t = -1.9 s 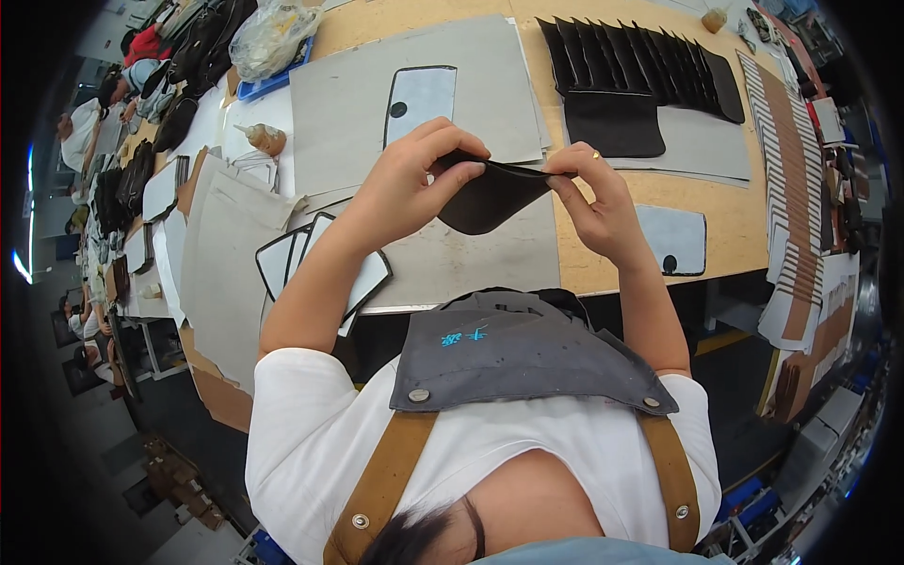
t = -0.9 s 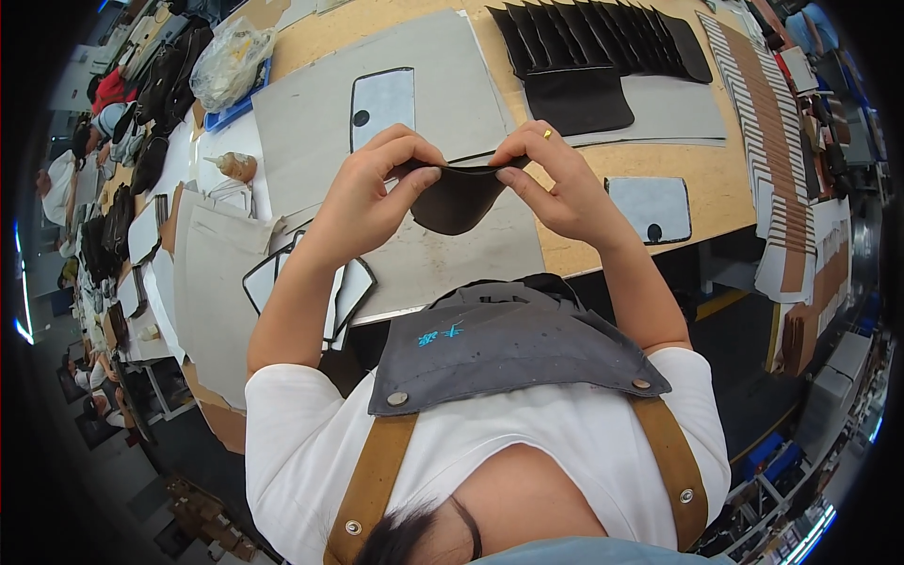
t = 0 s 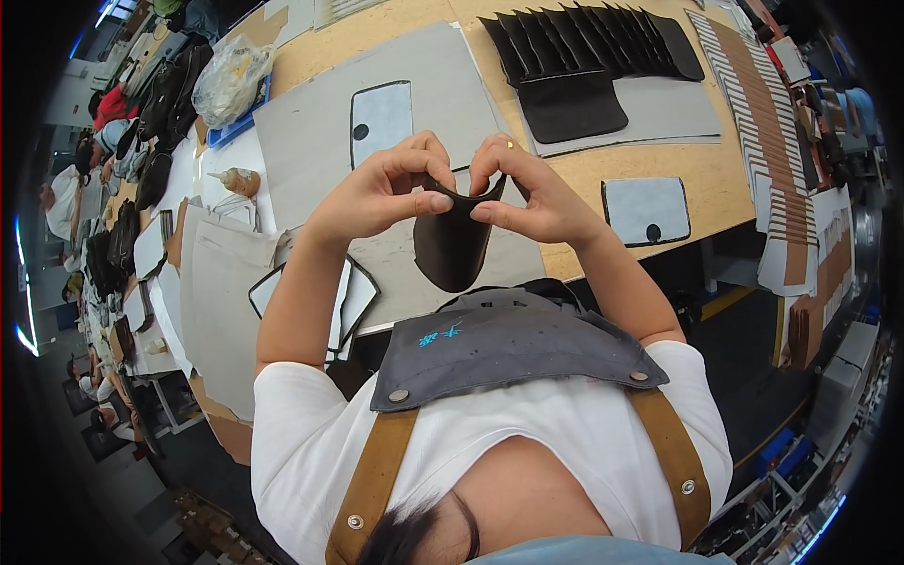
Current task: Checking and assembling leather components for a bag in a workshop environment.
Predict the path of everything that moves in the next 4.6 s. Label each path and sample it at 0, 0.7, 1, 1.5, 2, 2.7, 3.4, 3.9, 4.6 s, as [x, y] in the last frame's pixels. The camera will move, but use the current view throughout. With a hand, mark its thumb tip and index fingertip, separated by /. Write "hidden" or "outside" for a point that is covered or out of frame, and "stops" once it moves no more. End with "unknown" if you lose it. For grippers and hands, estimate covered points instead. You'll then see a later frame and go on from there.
black leather pouch assembly: [453, 237] [441, 238] [430, 243] [428, 219] [433, 221] [432, 236] [455, 231] [522, 190] [576, 148]
left hand: [447, 213]/[448, 200] [463, 221]/[462, 206] [455, 220]/[447, 206] [444, 204]/[439, 196] [459, 202]/[456, 193] [458, 201]/[454, 196] [464, 231]/[466, 219] [439, 194]/[438, 176] [497, 239]/[491, 202]
right hand: [477, 216]/[479, 196] [476, 218]/[481, 210] [486, 217]/[489, 206] [476, 220]/[480, 208] [473, 201]/[480, 200] [483, 225]/[486, 216] [489, 236]/[493, 227] [534, 262]/[531, 252] [579, 170]/[579, 168]

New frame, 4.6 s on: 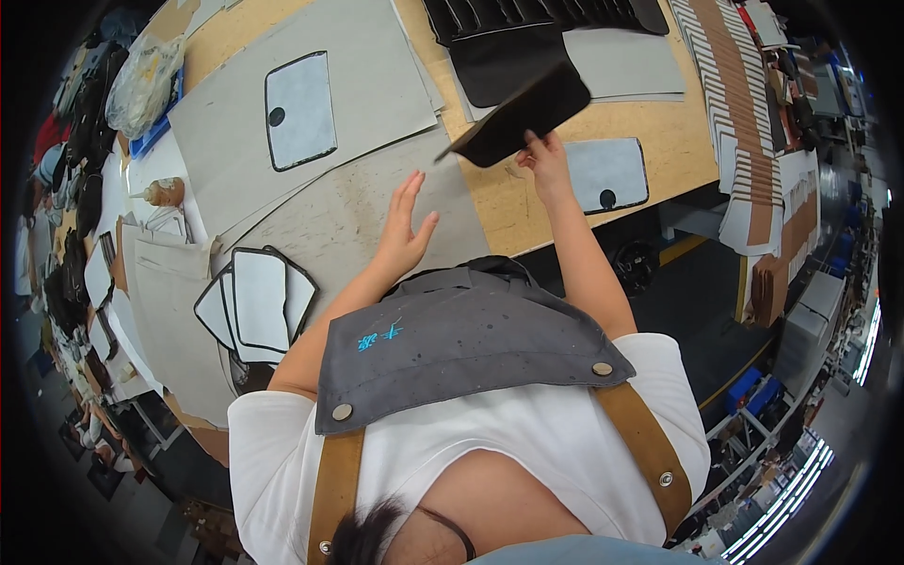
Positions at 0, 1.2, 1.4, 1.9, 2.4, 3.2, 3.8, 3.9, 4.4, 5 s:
black leather pouch assembly: [520, 113] [465, 98] stops
black leather panel with pale backing and black dot: [299, 112] [299, 112] [290, 113] [306, 226] [359, 236] [419, 208] [549, 164] [533, 152] [480, 156] [472, 159]
white panel with black border: [260, 299] [260, 299] [260, 299] [260, 299] [260, 299] [212, 298] [378, 227] stops
left hand: [435, 217]/[425, 177] [300, 153]/[273, 153] [305, 148]/[287, 147] [318, 171]/[319, 154] [331, 226]/[313, 212] [211, 288]/[200, 281] [408, 263]/[413, 246] [384, 256]/[388, 241] [390, 279]/[395, 260] [392, 284]/[394, 257]
right hand: [524, 131]/[524, 129] [546, 129]/[546, 151] [522, 161]/[525, 178] [474, 144]/[479, 123] [449, 190]/[449, 162] [477, 186]/[470, 173] [582, 140]/[567, 96] [571, 133]/[555, 91] [550, 115]/[503, 85] [526, 110]/[482, 86]

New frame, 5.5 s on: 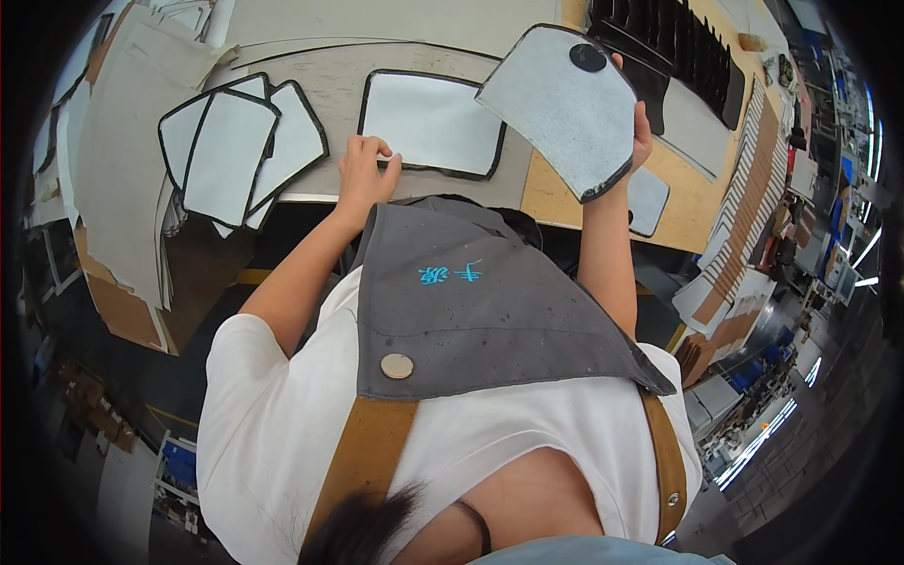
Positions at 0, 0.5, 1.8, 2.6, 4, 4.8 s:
black leather panel with pale backing and black dot: [564, 110] [512, 83] [480, 129] [461, 78] [469, 122] [445, 144]
white panel with black border: [431, 124] [438, 144] stops
left hand: [393, 162]/[397, 145] [426, 36]/[441, 40] [487, 80]/[486, 78] [402, 26]/[413, 26] [423, 138]/[454, 119] [375, 119]/[369, 109]
right hand: [640, 104]/[610, 59] [602, 118]/[571, 92] [504, 81]/[523, 82] [539, 134]/[549, 93] [534, 133]/[522, 144] [463, 110]/[465, 110]

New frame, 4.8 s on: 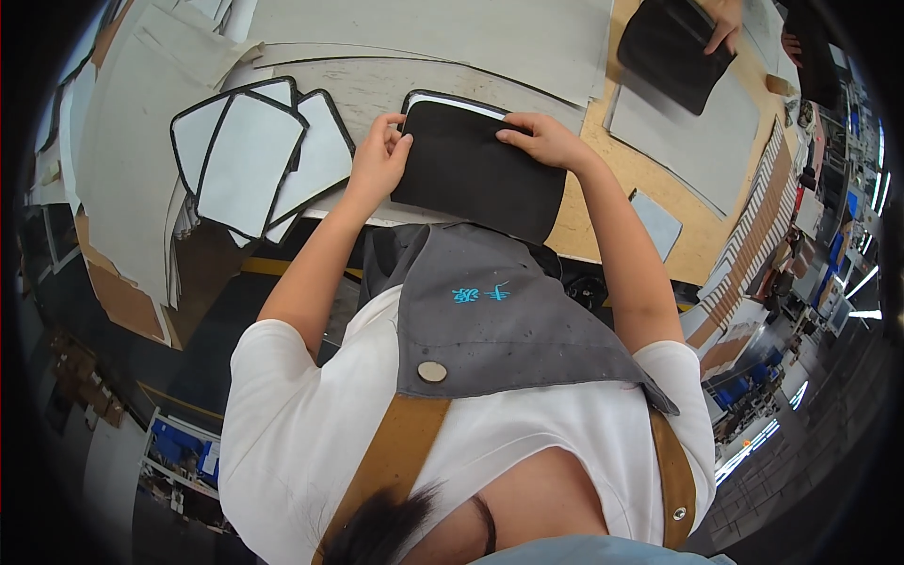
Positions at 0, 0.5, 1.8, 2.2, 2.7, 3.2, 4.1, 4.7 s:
left hand: [408, 137]/[401, 124] [407, 136]/[409, 118] [373, 128]/[372, 111] [429, 153]/[435, 127] [389, 122]/[395, 110] [418, 145]/[432, 117] [446, 152]/[461, 125] [451, 150]/[474, 121]
right hand: [500, 138]/[499, 135] [494, 127]/[503, 136] [498, 133]/[498, 139] [496, 133]/[496, 141] [495, 135]/[496, 141] [492, 134]/[495, 142] [488, 137]/[494, 143] [521, 147]/[525, 149]

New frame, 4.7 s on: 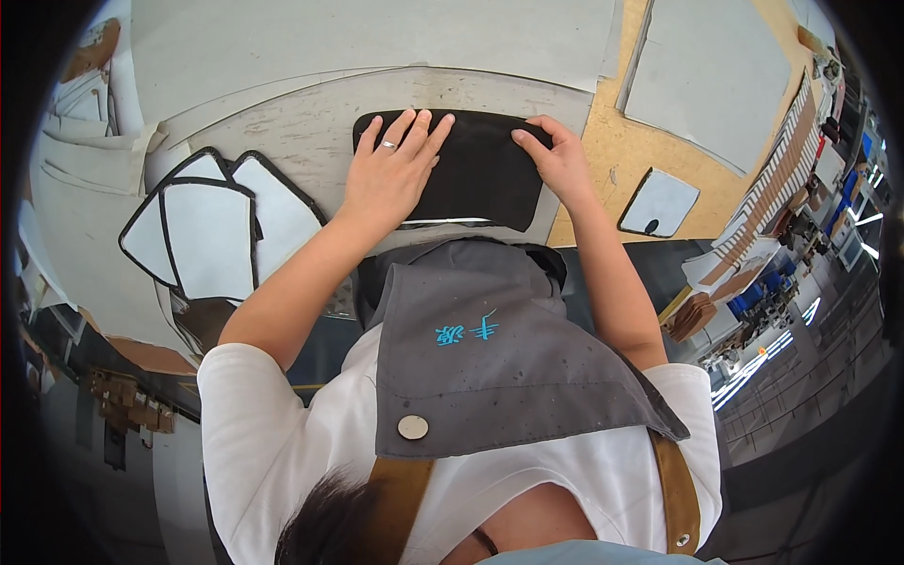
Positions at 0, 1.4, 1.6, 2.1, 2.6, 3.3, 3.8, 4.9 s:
left hand: [429, 157]/[451, 119] [473, 160]/[505, 128] [470, 160]/[503, 127] [482, 166]/[512, 137] [484, 163]/[508, 138] [467, 155]/[508, 138] [493, 163]/[524, 137] [409, 160]/[387, 118]
right hand: [513, 133]/[518, 130] [524, 144]/[519, 151] [522, 144]/[516, 151] [518, 141]/[514, 151] [520, 132]/[511, 150] [504, 171]/[497, 188] [506, 161]/[498, 173] [540, 154]/[538, 165]

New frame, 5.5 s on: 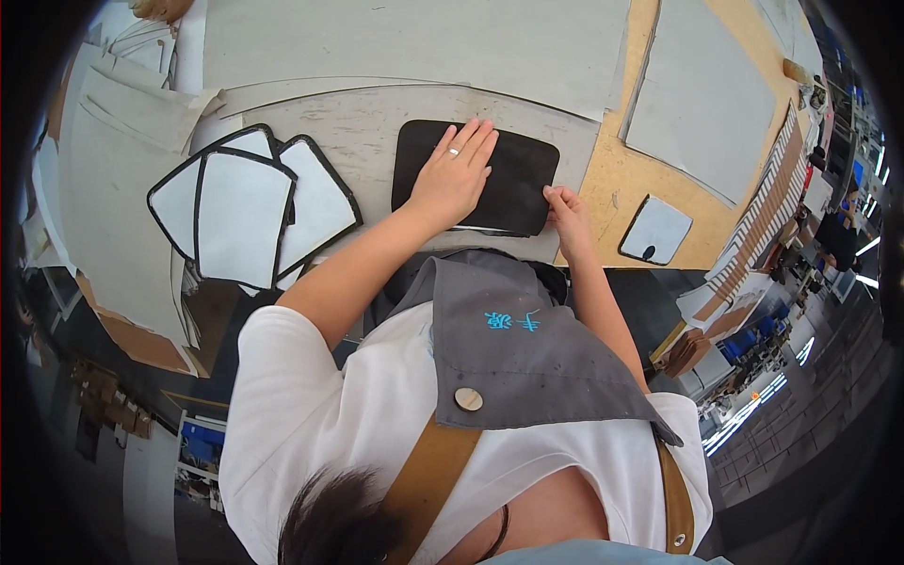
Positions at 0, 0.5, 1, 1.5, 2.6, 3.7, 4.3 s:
black leather panel with pale backing and black dot: [475, 177] [476, 179] [538, 181] [618, 190] [658, 227] [641, 223] [528, 179]
left hand: [483, 169]/[495, 136] [418, 141]/[429, 111] [527, 142]/[521, 139] [559, 130]/[566, 126] [652, 218]/[653, 205] [661, 206]/[653, 189] [458, 130]/[471, 117]
right hand: [546, 186]/[548, 202] [540, 195]/[541, 204] [591, 200]/[593, 199] [661, 214]/[664, 213] [687, 230]/[693, 225] [680, 221]/[681, 217] [531, 155]/[522, 147]

